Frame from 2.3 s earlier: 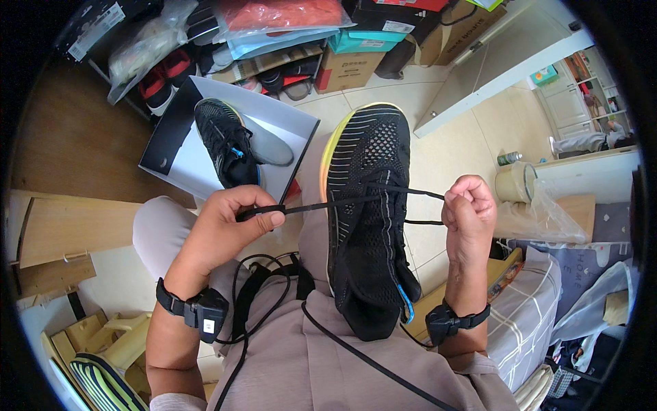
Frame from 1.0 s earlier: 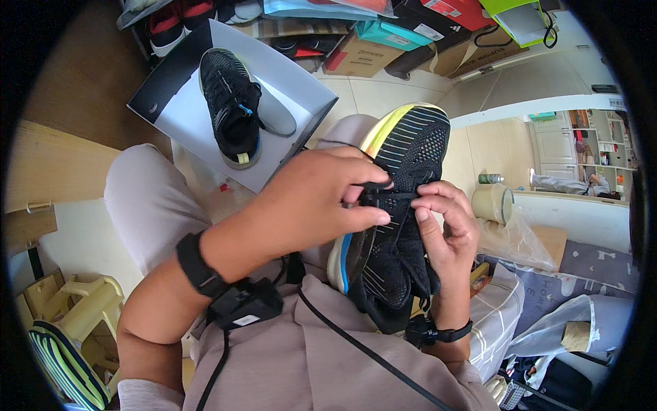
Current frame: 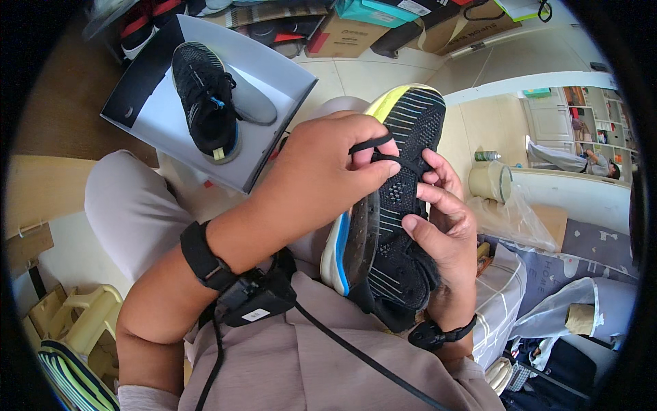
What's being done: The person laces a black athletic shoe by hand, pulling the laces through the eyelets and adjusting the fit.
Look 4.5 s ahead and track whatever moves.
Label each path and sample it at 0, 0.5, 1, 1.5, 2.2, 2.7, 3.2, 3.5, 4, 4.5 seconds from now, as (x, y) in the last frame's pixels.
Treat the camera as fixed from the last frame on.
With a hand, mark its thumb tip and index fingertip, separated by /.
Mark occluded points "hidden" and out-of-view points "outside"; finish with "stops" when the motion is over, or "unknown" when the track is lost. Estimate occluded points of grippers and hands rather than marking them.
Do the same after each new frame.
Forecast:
black shoelace: (388, 157) (386, 162) (388, 169) (357, 168) (372, 167) (374, 167) (367, 173) (372, 165) (365, 165) (366, 168)
left hand: (385, 172)/(383, 153) (383, 177)/(379, 159) (386, 184)/(385, 164) (322, 103)/(348, 110) (358, 182)/(363, 182) (350, 174)/(352, 190) (358, 181)/(365, 178) (357, 175)/(360, 180) (336, 178)/(355, 181) (349, 184)/(353, 175)
right hand: (401, 228)/(409, 192) (405, 233)/(412, 196) (408, 232)/(402, 194) (400, 224)/(407, 189) (404, 222)/(406, 186) (410, 208)/(404, 188) (415, 196)/(404, 181) (407, 204)/(405, 185) (399, 213)/(401, 181) (390, 211)/(397, 187)

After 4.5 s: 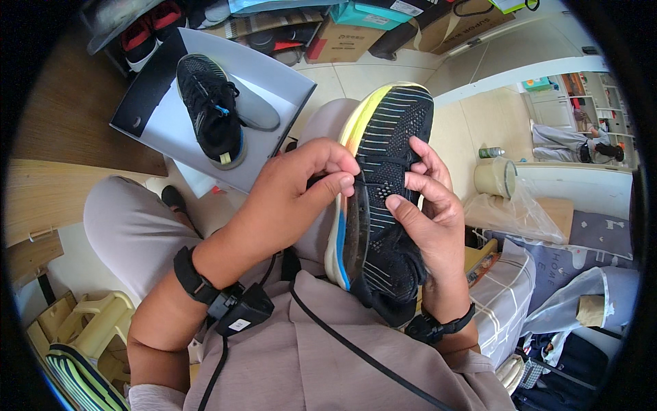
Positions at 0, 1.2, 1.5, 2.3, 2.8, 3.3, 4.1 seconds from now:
black athletic shoe with yellow sole: (380, 202) (394, 216) (386, 210) (394, 217) (374, 214) (364, 202) (361, 219)
black shoelace: (363, 164) (385, 185) (260, 183) (266, 186) (289, 183) (321, 179) (247, 189)
left hand: (348, 180)/(351, 171) (373, 189)/(369, 181) (358, 190)/(348, 186) (369, 193)/(364, 183) (349, 180)/(346, 171) (340, 187)/(334, 176) (341, 196)/(332, 188)
right hand: (389, 205)/(395, 181) (401, 200)/(397, 181) (396, 197)/(391, 175) (400, 190)/(396, 178) (380, 190)/(377, 176) (376, 196)/(368, 171) (373, 199)/(367, 177)

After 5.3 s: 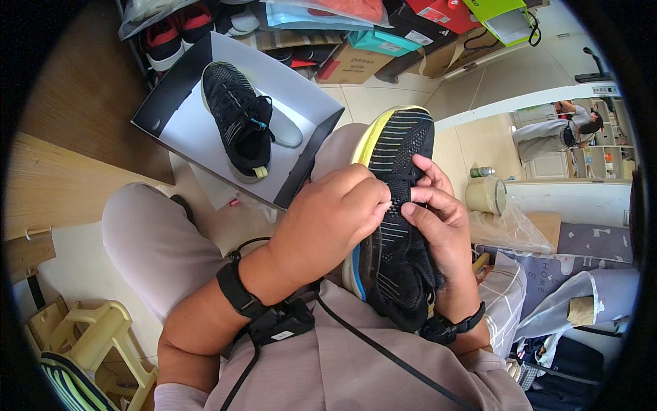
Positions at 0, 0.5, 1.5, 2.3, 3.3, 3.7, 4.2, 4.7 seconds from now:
black shoelace: (398, 185) (371, 199) (367, 188) (373, 201) (400, 187) (399, 187) (397, 183) (397, 181)
left hand: (379, 209)/(381, 197) (384, 204)/(379, 195) (386, 193)/(383, 185) (389, 208)/(387, 197) (382, 212)/(384, 200) stops
right hand: (403, 212)/(405, 196) (405, 212)/(409, 196) (406, 224)/(404, 198) (403, 223)/(406, 198) (398, 225)/(403, 195) (397, 224)/(401, 194) stops

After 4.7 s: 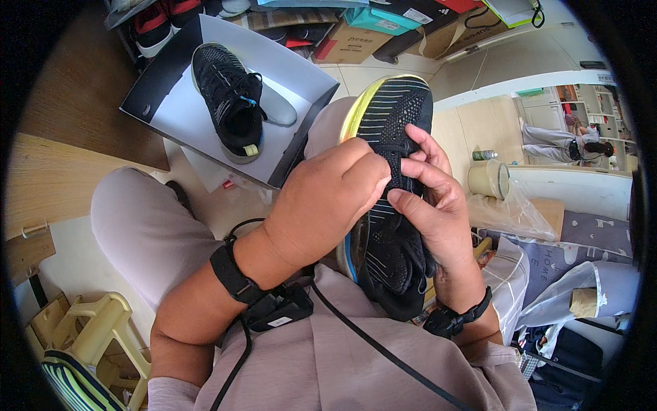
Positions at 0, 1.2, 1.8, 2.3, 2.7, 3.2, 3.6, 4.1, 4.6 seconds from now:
black athletic shoe with yellow sole: (386, 203) (404, 196) (405, 194) (390, 194) (401, 200) (397, 200) (394, 199) (396, 198) (400, 198)
black shoelace: (395, 157) (387, 153) (389, 155) (364, 156) (352, 167) stops
black athletic shoe with yellow heel tab: (228, 101) (228, 101) (228, 101) (228, 101) (228, 101) (231, 86) (234, 87) stops
left hand: (375, 185)/(377, 176) (363, 155)/(369, 143) (369, 164)/(374, 151) (360, 167)/(359, 156) (302, 126)/(291, 102) (282, 127)/(254, 94) (297, 131)/(269, 93) (304, 136)/(278, 94) (301, 138)/(276, 95)
right hand: (390, 200)/(393, 167) (421, 180)/(417, 165) (418, 180)/(419, 166) (409, 181)/(412, 166) (416, 181)/(420, 171) (416, 180)/(420, 171) (413, 177)/(416, 170) (413, 179)/(418, 168) (417, 182)/(419, 171)

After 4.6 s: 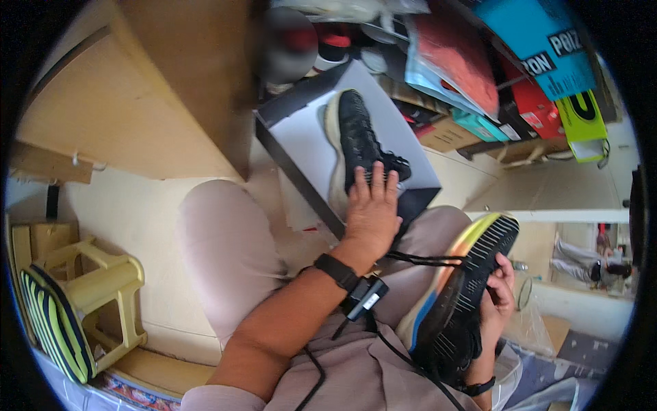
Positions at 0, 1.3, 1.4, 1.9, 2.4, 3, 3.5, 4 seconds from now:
black shoelace: (431, 260) (450, 259) (452, 260) (448, 273) (459, 272) (473, 280) (480, 274) (482, 271)
left hand: (394, 217)/(389, 172) (455, 256)/(469, 241) (456, 266)/(468, 255) (442, 269)/(452, 270) (443, 270)/(452, 271) (456, 274)/(460, 272) (460, 271)/(462, 269) (459, 271)/(462, 266)
right hand: (474, 287)/(481, 280) (461, 286)/(469, 279) (461, 286)/(468, 278) (474, 292)/(474, 291) (490, 294)/(498, 297) (486, 290)/(492, 278) (491, 285)/(494, 274) (490, 284)/(495, 273)

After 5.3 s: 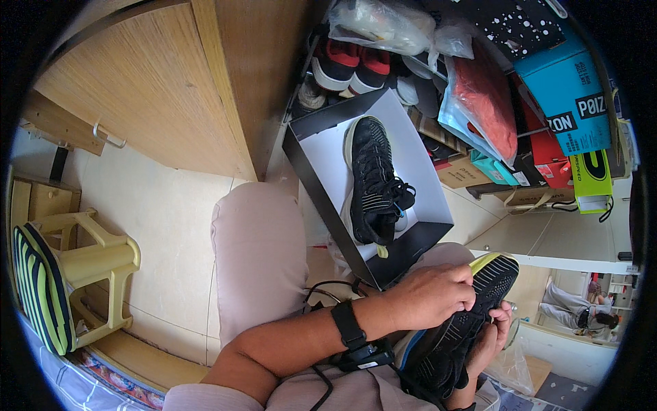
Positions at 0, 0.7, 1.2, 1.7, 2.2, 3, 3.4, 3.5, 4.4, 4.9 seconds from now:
black shoelace: (478, 313) (480, 313) (466, 313) (449, 312) (473, 316) (463, 301) stops
left hand: (460, 309)/(464, 306) (463, 307)/(465, 303) (467, 298)/(468, 296) (455, 296)/(460, 288) (459, 317)/(461, 310) (452, 307)/(453, 301) (450, 316)/(453, 311) stops
right hand: (486, 323)/(490, 317) (488, 324)/(492, 316) (489, 320)/(490, 314) (480, 321)/(485, 313) (479, 324)/(485, 315) (474, 348)/(485, 328) (473, 337)/(476, 331) (473, 337)/(476, 331) (471, 339)/(468, 326) (466, 339)/(466, 324)

